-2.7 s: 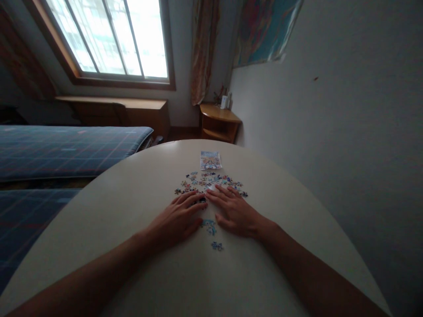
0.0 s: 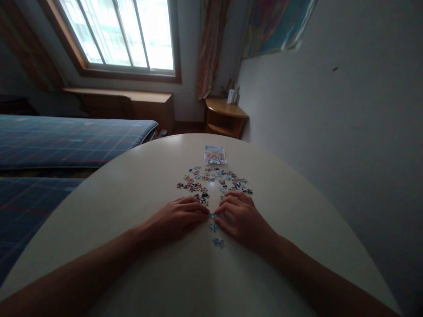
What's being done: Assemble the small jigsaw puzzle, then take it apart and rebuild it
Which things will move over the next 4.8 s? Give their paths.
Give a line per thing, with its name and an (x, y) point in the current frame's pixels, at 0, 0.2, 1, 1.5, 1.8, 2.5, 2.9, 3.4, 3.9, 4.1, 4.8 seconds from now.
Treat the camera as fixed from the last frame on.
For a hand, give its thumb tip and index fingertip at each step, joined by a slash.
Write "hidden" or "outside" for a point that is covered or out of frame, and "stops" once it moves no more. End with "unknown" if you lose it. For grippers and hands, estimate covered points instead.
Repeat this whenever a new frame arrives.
small light blue puzzle piece: hidden hidden hidden hidden (224, 199) (224, 196) (222, 201) (223, 207) (225, 216) stops
left hand: (203, 220)/(211, 221) (203, 220)/(211, 221) (201, 206)/(200, 184) (202, 209)/(204, 189) (207, 216)/(215, 207) unknown
right hand: (216, 220)/(216, 215) (216, 220)/(216, 217) (224, 199)/(223, 191) (222, 203)/(220, 195) (231, 199)/(223, 195) (224, 199)/(221, 197) (222, 203)/(219, 203) (225, 210)/(223, 206) (228, 218)/(227, 215) (228, 218)/(223, 213) (226, 221)/(223, 217)

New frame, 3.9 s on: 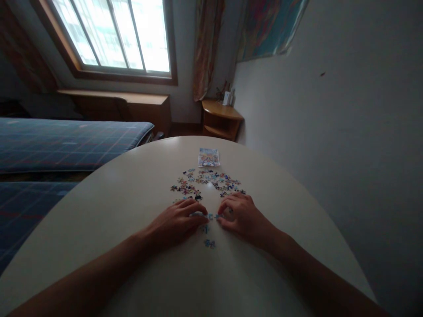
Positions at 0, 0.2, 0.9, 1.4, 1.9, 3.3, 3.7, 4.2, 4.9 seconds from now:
blue and white puzzle piece: hidden hidden hidden hidden hidden hidden (219, 203) (222, 209) (227, 213)
left hand: (201, 222)/(209, 222) (200, 221)/(208, 224) (200, 222)/(208, 225) (200, 221)/(208, 224) (199, 222)/(208, 224) (194, 210)/(201, 201) (200, 222)/(210, 219) stops
right hand: (220, 219)/(219, 216) (221, 219)/(216, 214) (219, 221)/(216, 218) (220, 224)/(219, 223) (222, 203)/(220, 188) (223, 207)/(215, 201) (234, 200)/(233, 199) (225, 212)/(222, 209) (228, 214)/(227, 209)

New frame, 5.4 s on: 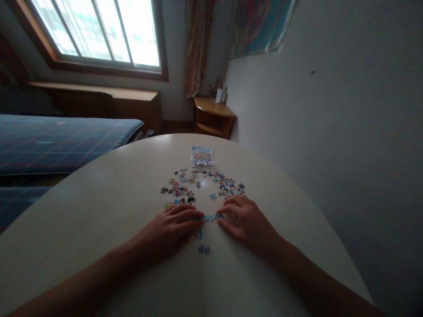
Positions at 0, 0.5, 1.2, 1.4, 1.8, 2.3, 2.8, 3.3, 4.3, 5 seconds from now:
light blue strip of joined puzzle pieces: (208, 217) (208, 217) (207, 218) (207, 218) (205, 217) (206, 219) (199, 218) stops
blue and white puzzle piece: (219, 217) (217, 218) (227, 223) stops
sky blue puzzle piece: (213, 196) (213, 196) (214, 207) (215, 211) (216, 218) (213, 229) (216, 238) (214, 244) (208, 247) (199, 246)
wide blue puzzle piece cluster: (204, 250) (204, 250) (204, 250) (204, 250) (204, 250) (204, 250) (206, 249) (206, 242) (204, 246) (196, 244)
left hand: (192, 228)/(205, 226) (193, 228)/(205, 226) (192, 228)/(204, 225) (193, 228)/(205, 225) (195, 229)/(203, 228) (196, 231)/(204, 231) (203, 259)/(205, 255) (202, 244)/(201, 245) (201, 241)/(204, 240) (188, 239)/(193, 242)
right hand: (220, 220)/(217, 213) (222, 222)/(218, 219) (220, 216)/(214, 206) (225, 215)/(215, 209) (222, 221)/(214, 212) (218, 231)/(209, 218) (224, 240)/(206, 226) (222, 247)/(201, 222) (216, 251)/(198, 224) (210, 250)/(203, 248)

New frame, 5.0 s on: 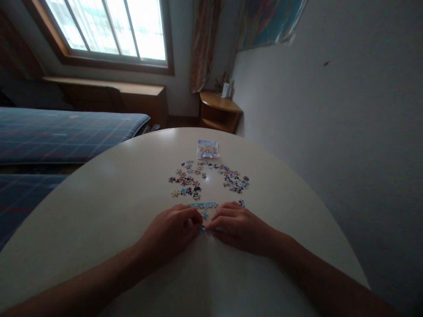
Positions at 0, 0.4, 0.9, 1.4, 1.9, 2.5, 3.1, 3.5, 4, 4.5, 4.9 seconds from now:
light blue strip of joined puzzle pieces: (204, 205) (204, 205) (204, 205) (204, 205) (214, 206) (213, 208) (216, 206) stops
sky blue puzzle piece: (205, 230) (207, 230) (211, 230) (215, 230) stops
dark blue and white puzzle piece: (241, 203) (241, 203) (241, 203) (241, 203) (242, 204) (238, 203) (237, 202) (235, 207) (232, 207) (245, 198) (247, 196)
left hand: (194, 224)/(199, 227) (198, 224)/(200, 228) (196, 221)/(197, 225) (196, 216)/(200, 211) (204, 227)/(214, 218) (204, 223)/(207, 219) (204, 227)/(212, 217) stops
right hand: (215, 234)/(208, 232) (213, 235)/(210, 236) (215, 236)/(206, 234) (213, 242)/(204, 225) (242, 203)/(237, 203) (240, 205)/(237, 203) (239, 211)/(237, 202) (238, 209)/(233, 205) (236, 209)/(230, 206) (251, 199)/(242, 196) (249, 197)/(247, 199)

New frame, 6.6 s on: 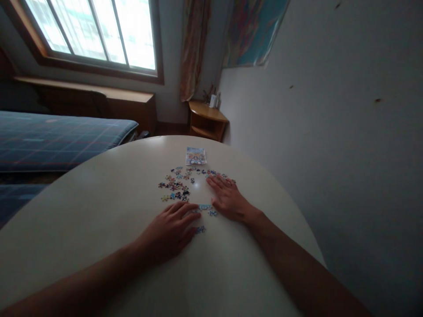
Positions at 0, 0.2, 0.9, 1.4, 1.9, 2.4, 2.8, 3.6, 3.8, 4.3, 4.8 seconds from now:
right hand: (213, 199)/(207, 180) (212, 199)/(207, 182) (216, 207)/(211, 202) (216, 212)/(214, 208) (216, 210)/(214, 206) (217, 211)/(214, 209) (216, 218)/(218, 213) (217, 217)/(214, 213) (216, 215)/(214, 210) stops

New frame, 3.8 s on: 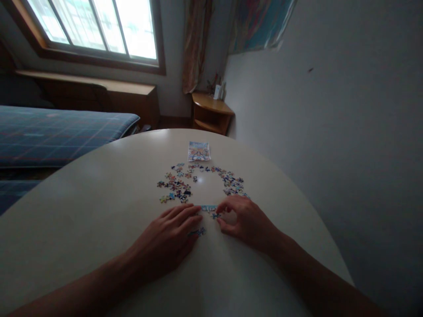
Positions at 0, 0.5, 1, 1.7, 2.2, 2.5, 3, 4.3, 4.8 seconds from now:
left hand: (193, 233)/(204, 221) (193, 233)/(205, 222) (193, 233)/(205, 223) (194, 234)/(208, 221) (194, 235)/(207, 223) (194, 235)/(206, 223) (194, 235)/(207, 222) (194, 235)/(207, 222) (185, 221)/(192, 216)
right hand: (221, 220)/(218, 214) (219, 219)/(214, 214) (217, 219)/(215, 213) (215, 216)/(213, 214) (219, 219)/(207, 215) (216, 215)/(217, 214) (217, 217)/(210, 213) (214, 217)/(209, 216) (213, 225)/(205, 218)

